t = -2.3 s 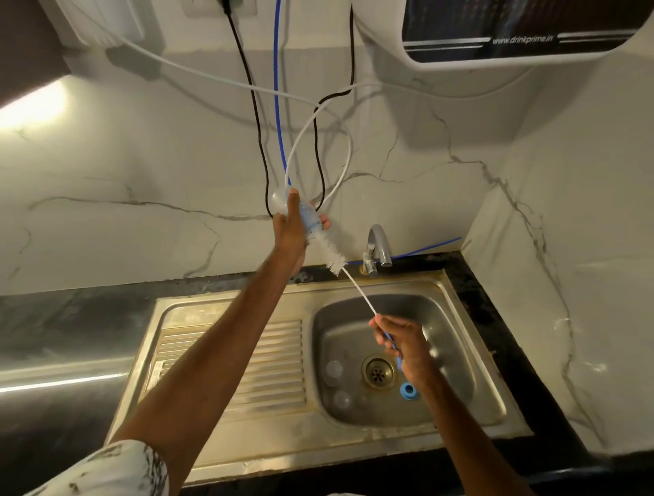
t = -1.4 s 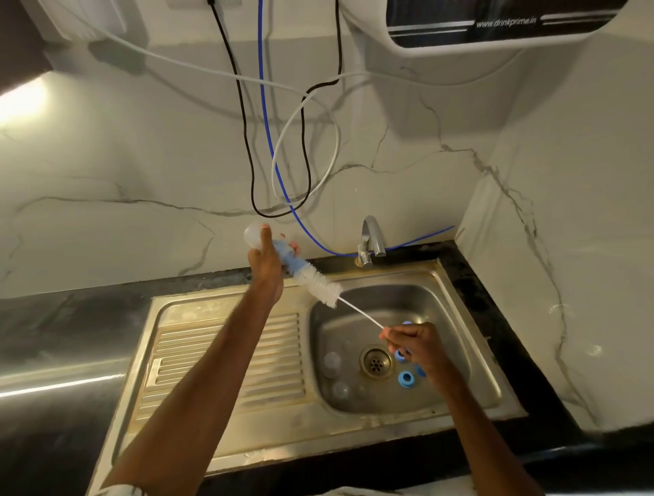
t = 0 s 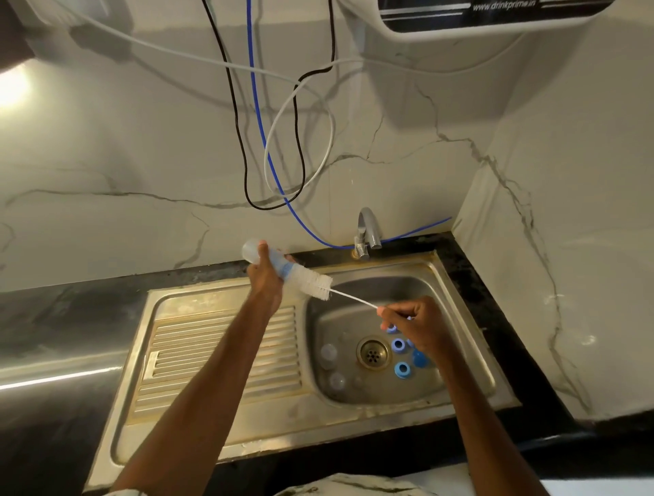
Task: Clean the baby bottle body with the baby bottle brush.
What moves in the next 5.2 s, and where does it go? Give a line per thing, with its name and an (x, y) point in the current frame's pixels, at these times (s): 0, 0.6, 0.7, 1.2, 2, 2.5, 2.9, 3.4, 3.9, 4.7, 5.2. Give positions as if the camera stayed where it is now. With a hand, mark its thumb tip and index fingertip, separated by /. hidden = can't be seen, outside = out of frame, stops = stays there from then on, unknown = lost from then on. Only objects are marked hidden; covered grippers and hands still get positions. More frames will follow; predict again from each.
clear baby bottle body: (267, 261) (206, 249) (237, 257) (275, 266) (265, 261) (291, 257) (295, 254) (272, 246) (300, 248) (299, 242) (298, 238)
blue and white bottle brush: (324, 287) (327, 285) (319, 282) (296, 259) (295, 278) (313, 243) (316, 249) (311, 266) (322, 238) (325, 246) (325, 246)
left hand: (266, 243)/(270, 254) (208, 233)/(212, 243) (237, 244)/(240, 250) (262, 249)/(270, 252) (260, 244)/(258, 244) (295, 239)/(285, 239) (294, 235)/(298, 239) (263, 229)/(277, 231) (282, 238)/(300, 238) (293, 223)/(310, 227) (286, 225)/(298, 227)
right hand: (381, 307)/(382, 318) (382, 304)/(383, 313) (377, 305)/(375, 311) (346, 307)/(339, 321) (336, 327)/(344, 354) (343, 300)/(351, 326) (345, 304)/(357, 334) (343, 316)/(351, 343) (350, 293)/(358, 320) (351, 303)/(356, 330) (355, 303)/(363, 331)

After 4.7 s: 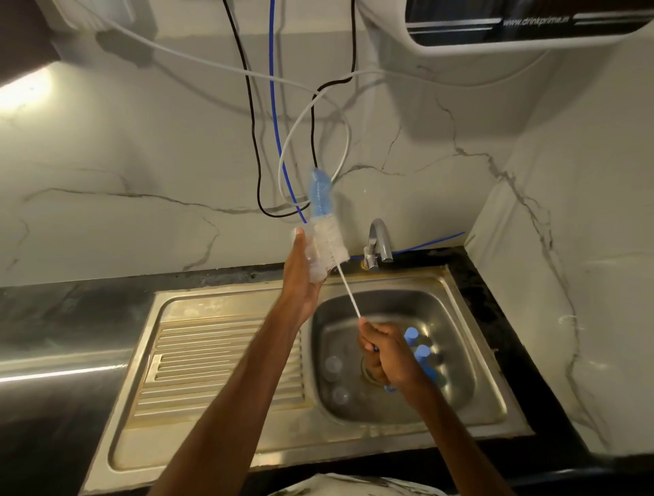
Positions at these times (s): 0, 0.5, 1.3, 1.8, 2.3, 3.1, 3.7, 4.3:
clear baby bottle body: (310, 253) (309, 248) (332, 258) (324, 237) (327, 241) (340, 246) (343, 258) (331, 240)
blue and white bottle brush: (336, 259) (337, 259) (355, 245) (355, 254) (358, 249) (365, 244) (360, 233) (357, 247)
left hand: (305, 233)/(321, 237) (298, 235)/(310, 237) (331, 237)/(342, 242) (319, 223)/(334, 225) (322, 233)/(333, 232) (336, 237)/(340, 233) (356, 275)/(342, 236) (340, 254)/(326, 218)
right hand: (360, 319)/(365, 348) (365, 319)/(372, 348) (376, 309)/(384, 340) (374, 318)/(381, 350) (380, 311)/(388, 341) (388, 299)/(394, 328) (390, 291)/(389, 322) (383, 304)/(386, 338)

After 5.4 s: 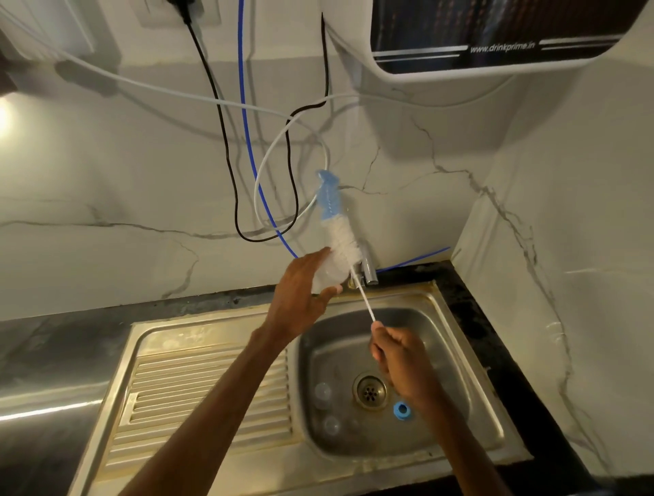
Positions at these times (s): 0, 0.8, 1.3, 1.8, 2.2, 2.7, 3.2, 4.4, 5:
clear baby bottle body: (330, 271) (318, 270) (310, 264) (306, 282) (298, 283) (310, 276) (297, 279) (304, 277) (293, 271)
blue and white bottle brush: (350, 261) (340, 270) (340, 273) (339, 275) (327, 287) (342, 262) (332, 276) (334, 265) (323, 273)
left hand: (340, 288)/(325, 248) (328, 285)/(313, 246) (323, 274)/(307, 243) (310, 271)/(313, 272) (312, 270)/(307, 272) (330, 268)/(322, 271) (315, 267)/(305, 273) (318, 268)/(315, 270) (310, 259)/(305, 262)
right hand: (375, 323)/(375, 357) (370, 329)/(370, 364) (369, 333)/(372, 369) (367, 336)/(368, 374) (357, 351)/(361, 389) (362, 328)/(366, 363) (355, 346)/(360, 383) (358, 329)/(359, 364) (350, 340)/(355, 377)

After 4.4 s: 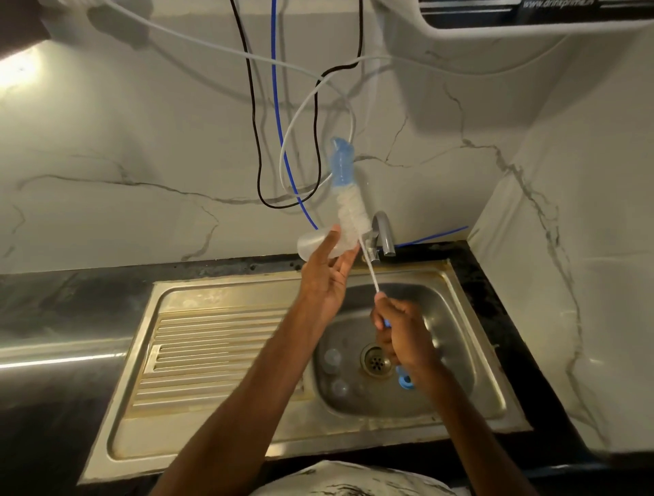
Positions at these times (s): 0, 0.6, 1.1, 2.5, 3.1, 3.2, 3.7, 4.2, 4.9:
clear baby bottle body: (326, 242) (316, 235) (321, 239) (308, 254) (321, 266) (324, 266) (336, 317) (337, 338) hidden
blue and white bottle brush: (359, 230) (347, 238) (354, 229) (350, 241) (355, 253) (354, 255) (359, 273) (365, 281) (371, 287)
left hand: (341, 234)/(336, 237) (333, 225)/(327, 228) (338, 230)/(333, 234) (324, 248)/(312, 247) (320, 252)/(319, 259) (326, 257)/(326, 258) (337, 332)/(334, 300) (330, 344)/(335, 310) (333, 347)/(343, 312)
right hand: (378, 293)/(378, 325) (370, 303)/(373, 337) (374, 294)/(376, 328) (373, 291)/(373, 324) (377, 298)/(366, 320) (377, 302)/(365, 319) (374, 324)/(362, 327) (378, 328)/(366, 330) (384, 330)/(374, 335)

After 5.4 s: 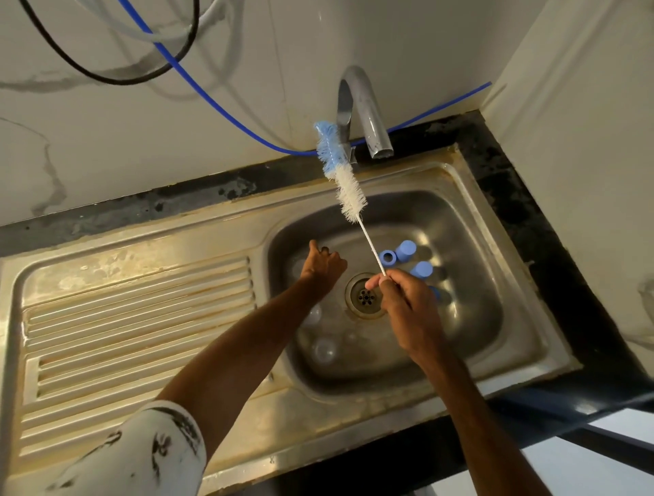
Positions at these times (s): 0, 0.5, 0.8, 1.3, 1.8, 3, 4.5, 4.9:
blue and white bottle brush: (356, 213) (353, 219) (349, 231) (323, 259) (390, 282) (368, 234) (345, 236) (337, 233)
clear baby bottle nipple: hidden hidden (325, 289) (226, 239) (239, 141) (226, 91) (223, 92) (216, 77)
left hand: (326, 274)/(331, 267) (334, 278)/(342, 265) (330, 292)/(322, 283) (222, 226)/(245, 231) (229, 122)/(253, 126) (231, 74)/(246, 85) (211, 67)/(241, 84) (197, 44)/(238, 57)
right hand: (387, 280)/(371, 287) (387, 284)/(371, 292) (393, 310)/(375, 322) (414, 361)/(391, 383) (465, 389)/(466, 434) (489, 355)/(482, 369) (463, 352)/(452, 356) (452, 371)/(433, 407)

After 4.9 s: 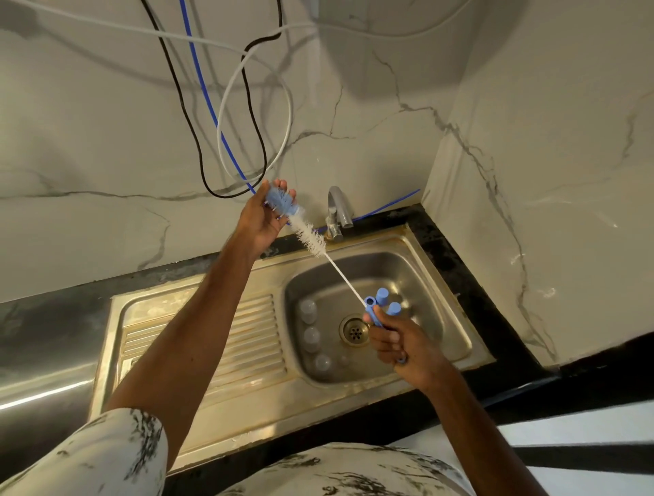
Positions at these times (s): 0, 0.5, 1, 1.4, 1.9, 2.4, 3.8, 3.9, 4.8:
blue and white bottle brush: (321, 250) (319, 259) (321, 256) (331, 249) (318, 249) (313, 238) (315, 228) (307, 233) (322, 216)
clear baby bottle nipple: (274, 196) (276, 202) (272, 205) (272, 221) (299, 238) (299, 238) (299, 229) (290, 231) (313, 227)
left hand: (269, 186)/(283, 189) (268, 192)/(280, 195) (268, 196)/(278, 196) (276, 218)/(283, 213) (298, 236)/(305, 230) (298, 226)/(307, 224) (298, 226)/(302, 222) (292, 227)/(295, 222) (310, 226)/(318, 223)
right hand: (371, 309)/(362, 322) (369, 308)/(371, 328) (367, 307)/(373, 325) (370, 302)/(361, 315) (355, 306)/(344, 319) (350, 295)/(340, 311) (351, 287)/(343, 305) (349, 291)/(341, 310) (355, 276)/(347, 295)

